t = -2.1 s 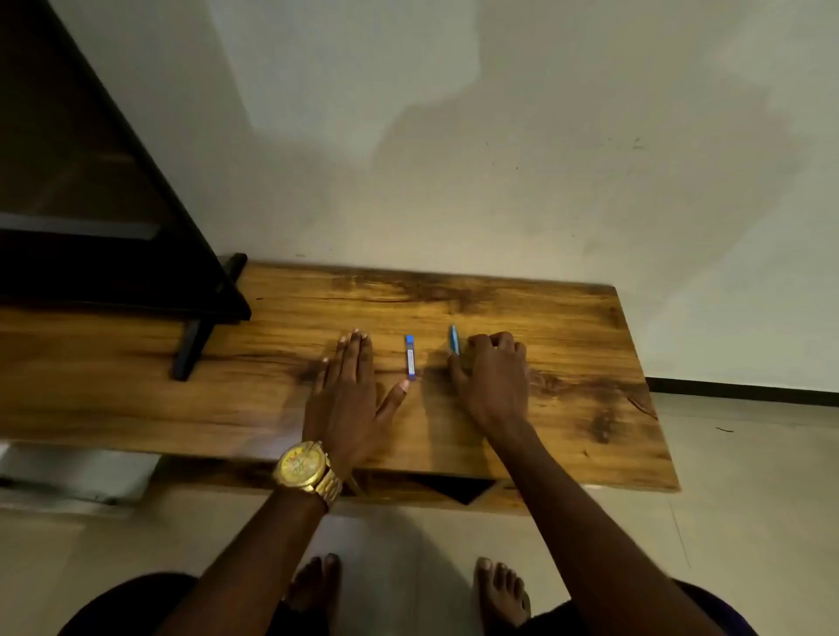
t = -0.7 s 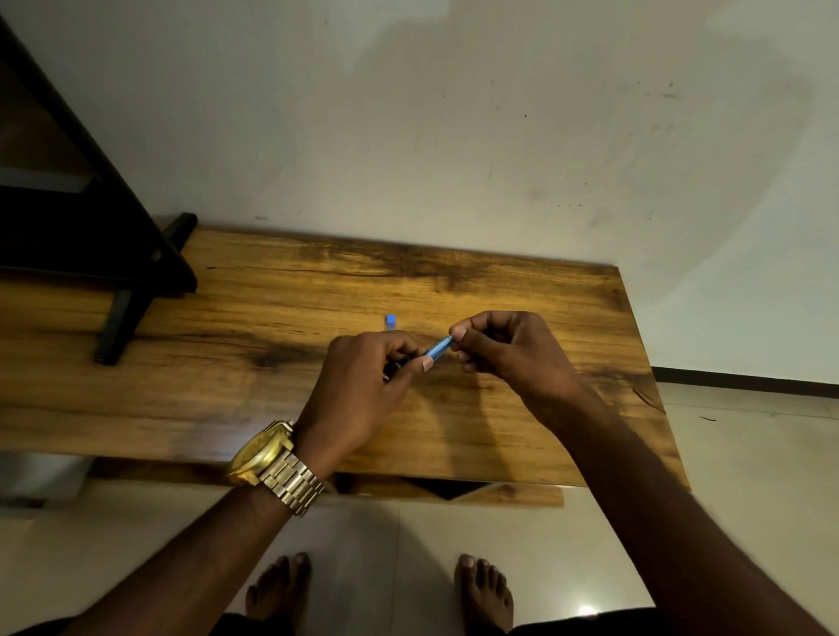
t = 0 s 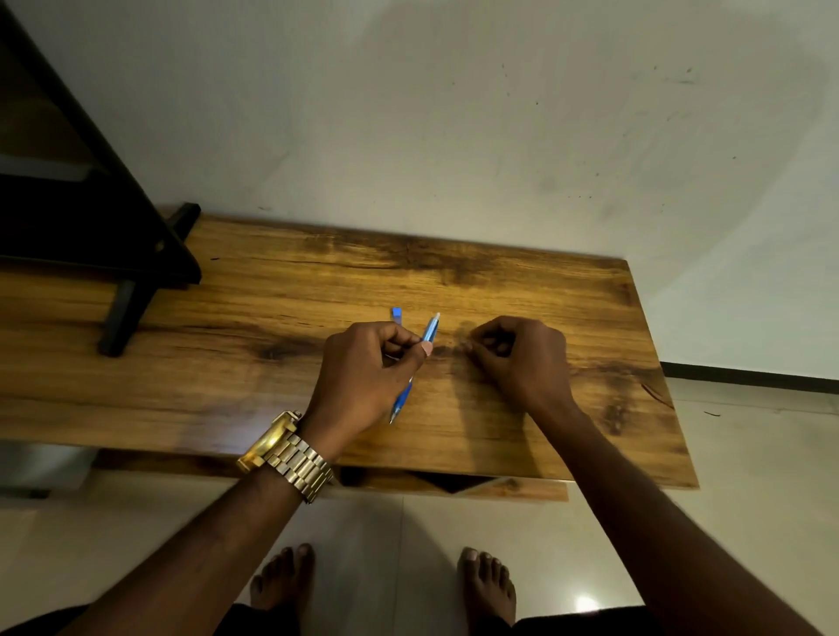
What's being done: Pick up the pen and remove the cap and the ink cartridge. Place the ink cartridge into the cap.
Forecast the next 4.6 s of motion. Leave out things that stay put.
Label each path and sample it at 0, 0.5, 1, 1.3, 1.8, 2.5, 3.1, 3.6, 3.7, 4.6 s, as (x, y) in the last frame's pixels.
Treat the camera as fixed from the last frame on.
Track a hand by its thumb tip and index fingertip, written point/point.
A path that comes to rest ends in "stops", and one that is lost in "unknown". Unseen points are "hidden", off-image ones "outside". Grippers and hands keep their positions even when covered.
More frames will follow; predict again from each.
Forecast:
blue mechanical pencil: (414, 368) (435, 373) (429, 376) (428, 375) (450, 372) (462, 384) (456, 391) stops
clear pencil lead case: (397, 321) (397, 321) (397, 321) (397, 321) (397, 321) (397, 321) (397, 321) (388, 349) (385, 354) (395, 334)
blue lead case cap: (396, 312) (396, 312) (396, 312) (396, 312) (396, 312) (396, 312) (396, 312) (400, 337) (399, 344) (452, 282)
tiny white pencil eraser: (437, 316) (462, 324) (479, 331) (489, 335) stops
left hand: (427, 343)/(424, 345) (446, 353)/(443, 352) (442, 352)/(439, 352) (442, 348)/(438, 348) (460, 345)/(455, 349) (467, 362)/(449, 364) (408, 324)/(386, 324) (388, 350)/(380, 344) (386, 356)/(378, 347) (394, 336)/(391, 335)
right hand: (476, 334)/(479, 327) (468, 331)/(463, 334) (493, 331)/(497, 332) (539, 288)/(527, 293) (486, 312)/(437, 319) (553, 287)/(525, 297) (556, 285)/(531, 292) (516, 291)/(495, 299) (496, 292)/(478, 299) (466, 284)/(459, 292)

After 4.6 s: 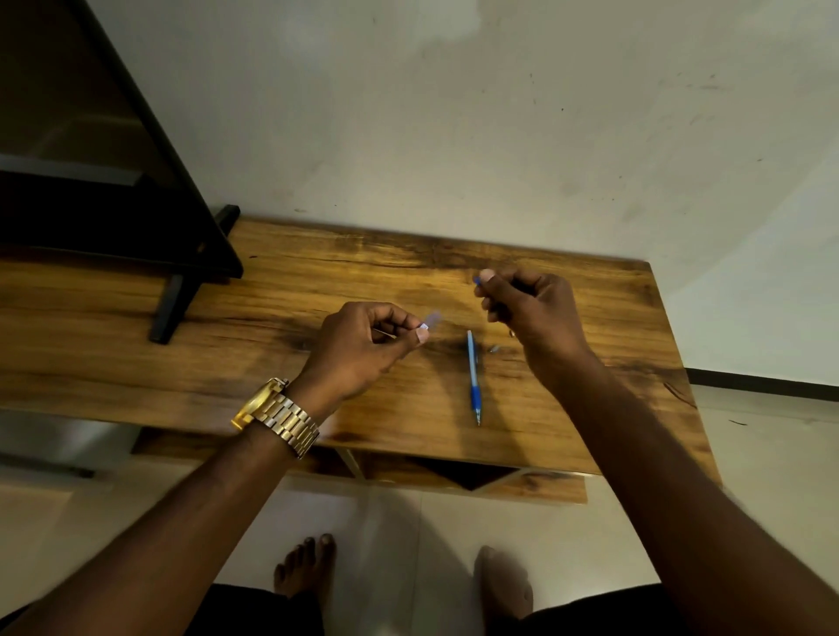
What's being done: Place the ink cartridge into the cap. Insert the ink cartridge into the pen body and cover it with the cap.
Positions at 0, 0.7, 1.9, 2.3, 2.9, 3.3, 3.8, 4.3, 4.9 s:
blue mechanical pencil: (475, 378) (475, 378) (475, 378) (475, 378) (475, 378) (475, 378) (478, 358) (459, 300) (473, 327)
clear pencil lead case: (423, 327) (386, 325) (533, 316) (454, 290) (372, 329) stops
blue lead case cap: (477, 279) hidden hidden (423, 341) (423, 341) hidden hidden hidden hidden
left hand: (422, 329)/(418, 328) (394, 322)/(387, 318) (520, 316)/(530, 298) (446, 285)/(446, 280) (368, 324)/(359, 324) (485, 355)/(471, 354) (478, 356)/(463, 351) (485, 313)/(482, 305) (490, 344)/(481, 349)
right hand: (491, 280)/(484, 288) (421, 342)/(418, 334) (559, 297)/(487, 279) (576, 291)/(509, 287) (562, 282)/(527, 285) (565, 283)/(533, 284) (561, 288)/(534, 288) (546, 274)/(504, 289) (521, 265)/(466, 299)

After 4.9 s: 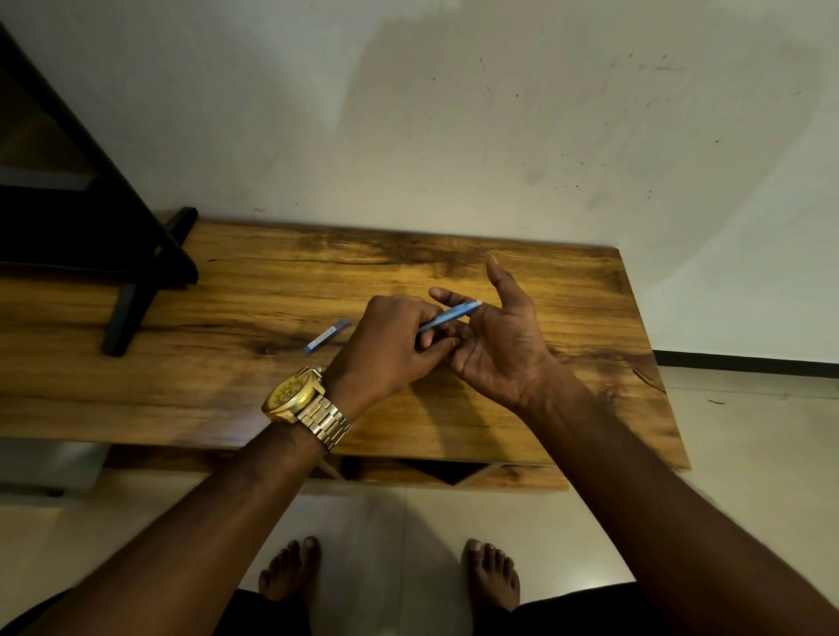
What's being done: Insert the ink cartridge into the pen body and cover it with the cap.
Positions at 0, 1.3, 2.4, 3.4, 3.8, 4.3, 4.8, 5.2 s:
blue mechanical pencil: (433, 324) (425, 299) (423, 302) (436, 313) (442, 319) (427, 308) (392, 289) (395, 289)
left hand: (455, 339)/(445, 346) (436, 293)/(444, 288) (435, 297)/(441, 286) (445, 314)/(452, 303) (447, 320)/(451, 308) (431, 303)/(432, 294) (398, 284)/(393, 275) (401, 286)/(396, 273)
right hand: (481, 258)/(429, 294) (500, 262)/(493, 264) (497, 267)/(491, 270) (484, 278)/(476, 286) (473, 283)/(462, 283) (482, 282)/(478, 275) (482, 323)/(484, 314) (482, 313)/(480, 313)

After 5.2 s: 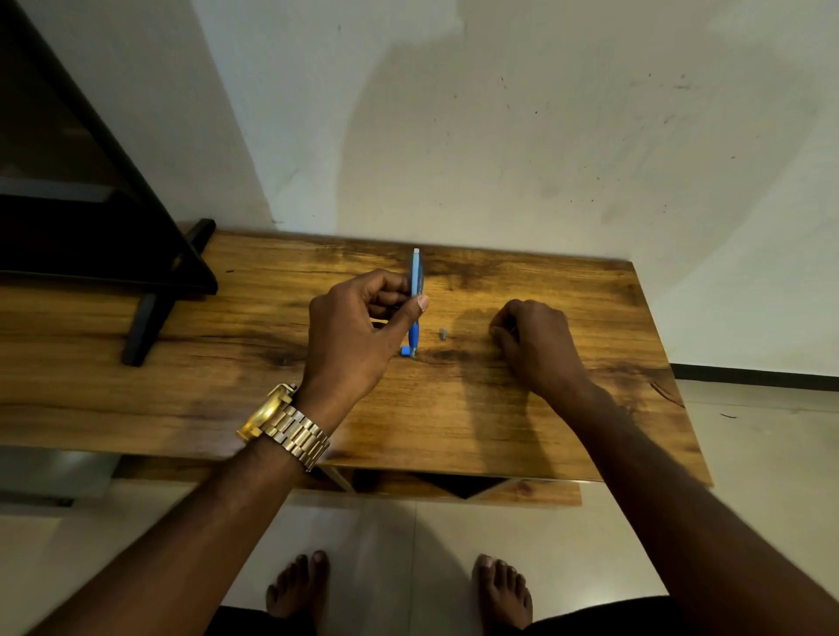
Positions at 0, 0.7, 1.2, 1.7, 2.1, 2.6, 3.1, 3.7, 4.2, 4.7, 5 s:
blue mechanical pencil: (416, 302) (463, 325) (461, 325) (460, 329) (439, 312) (404, 310) (435, 319) (462, 328) (460, 332) (478, 342) (471, 358)
small translucent pencil end cap: (443, 334) (443, 334) (443, 334) (443, 334) (443, 334) (465, 304) (487, 273) (482, 294) (471, 300) (481, 290) (468, 313)
tiny white pencil eraser: hidden (488, 292) (485, 293) (483, 297) (454, 271) (424, 259) (464, 281) hidden hidden hidden hidden
left hand: (422, 298)/(417, 286) (458, 332)/(463, 309) (456, 330)/(460, 310) (455, 334)/(461, 314) (434, 313)/(435, 297) (415, 306)/(409, 295) (439, 325)/(438, 309) (453, 335)/(454, 315) (457, 338)/(456, 324) (401, 320)/(397, 308) (354, 343)/(344, 330)
right hand: (498, 325)/(495, 326) (497, 288)/(492, 279) (494, 298)/(484, 291) (490, 303)/(484, 299) (480, 305)/(475, 303) (446, 335)/(444, 328) (498, 271)/(485, 277) (492, 288)/(485, 296) (478, 296)/(470, 305) (475, 316)/(477, 318) (468, 329)/(476, 327)

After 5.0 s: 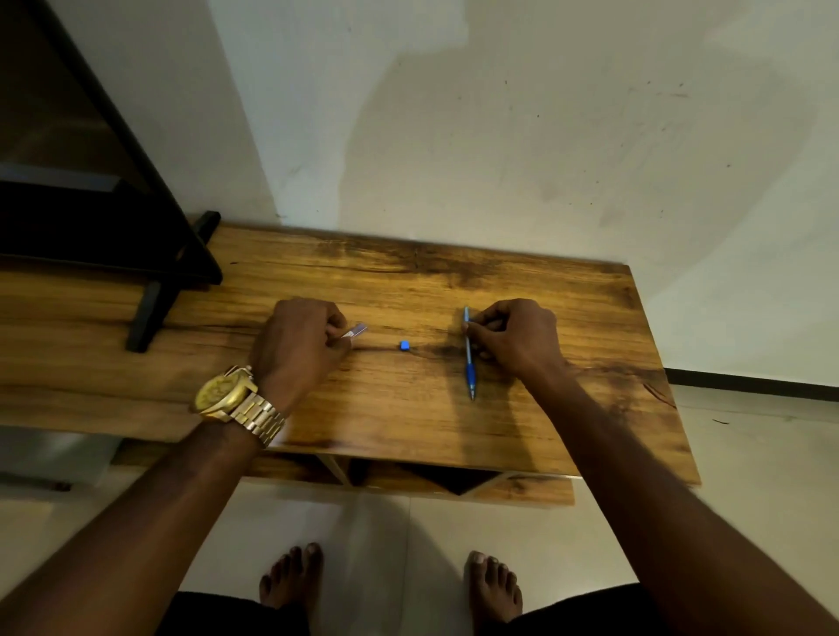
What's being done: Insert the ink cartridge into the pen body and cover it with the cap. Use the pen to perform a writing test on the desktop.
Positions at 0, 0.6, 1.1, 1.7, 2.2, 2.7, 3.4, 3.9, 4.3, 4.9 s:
blue mechanical pencil: (469, 353) (471, 356) (472, 359) (472, 359) (472, 359) (472, 359) (472, 359) (472, 359) (469, 330) (577, 316)
clear pencil lead case: (349, 334) (348, 337) (357, 331) (428, 302) (432, 312) (425, 339) (430, 345) (397, 330) (401, 341) (398, 346)
blue lead case cap: (404, 345) (404, 345) (423, 319) (451, 281) (449, 297) (449, 332) (450, 340) (405, 319) (409, 326) (410, 326)
small translucent pencil end cap: (467, 311) (469, 311) (471, 311) (471, 311) (471, 311) (471, 311) (471, 311) (471, 311) (469, 288) (614, 301)
left hand: (354, 337)/(345, 323) (349, 342)/(342, 339) (361, 340)/(355, 329) (427, 318)/(420, 307) (426, 325)/(418, 315) (420, 351)/(417, 335) (422, 355)/(419, 341) (403, 337)/(389, 336) (400, 332)/(389, 339) (398, 401)/(347, 332)
right hand: (467, 327)/(474, 325) (418, 336)/(408, 323) (406, 337)/(401, 328) (460, 286)/(457, 279) (460, 302)/(457, 298) (459, 335)/(457, 331) (459, 342)/(454, 338) (473, 319)/(489, 329) (475, 310)/(474, 321) (620, 271)/(586, 322)

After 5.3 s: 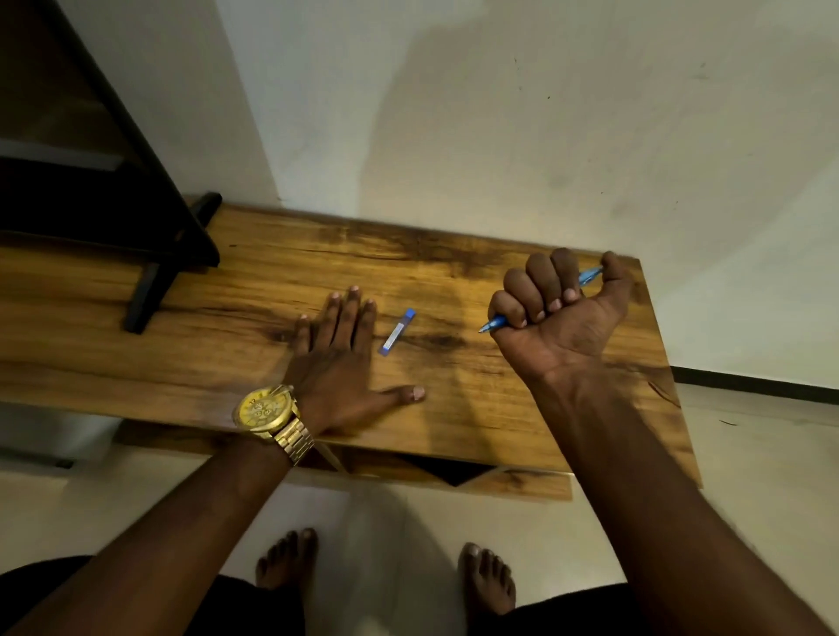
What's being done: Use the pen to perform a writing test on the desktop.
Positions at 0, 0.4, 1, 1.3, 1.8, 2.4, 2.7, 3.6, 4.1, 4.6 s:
blue mechanical pencil: (543, 300) (517, 292) (486, 303) (481, 311) (498, 307) (525, 305) (515, 307) (516, 309) stops
small translucent pencil end cap: (599, 270) (594, 247) (585, 231) (555, 240) (548, 243) (557, 241) hidden hidden (565, 241) hidden
right hand: (590, 252)/(568, 298) (585, 232)/(559, 289) (570, 218)/(542, 286) (542, 225)/(524, 294) (541, 226)/(522, 296) (555, 214)/(527, 298) (547, 216)/(529, 297) (561, 212)/(540, 294) (555, 212)/(535, 296) (558, 213)/(541, 296)

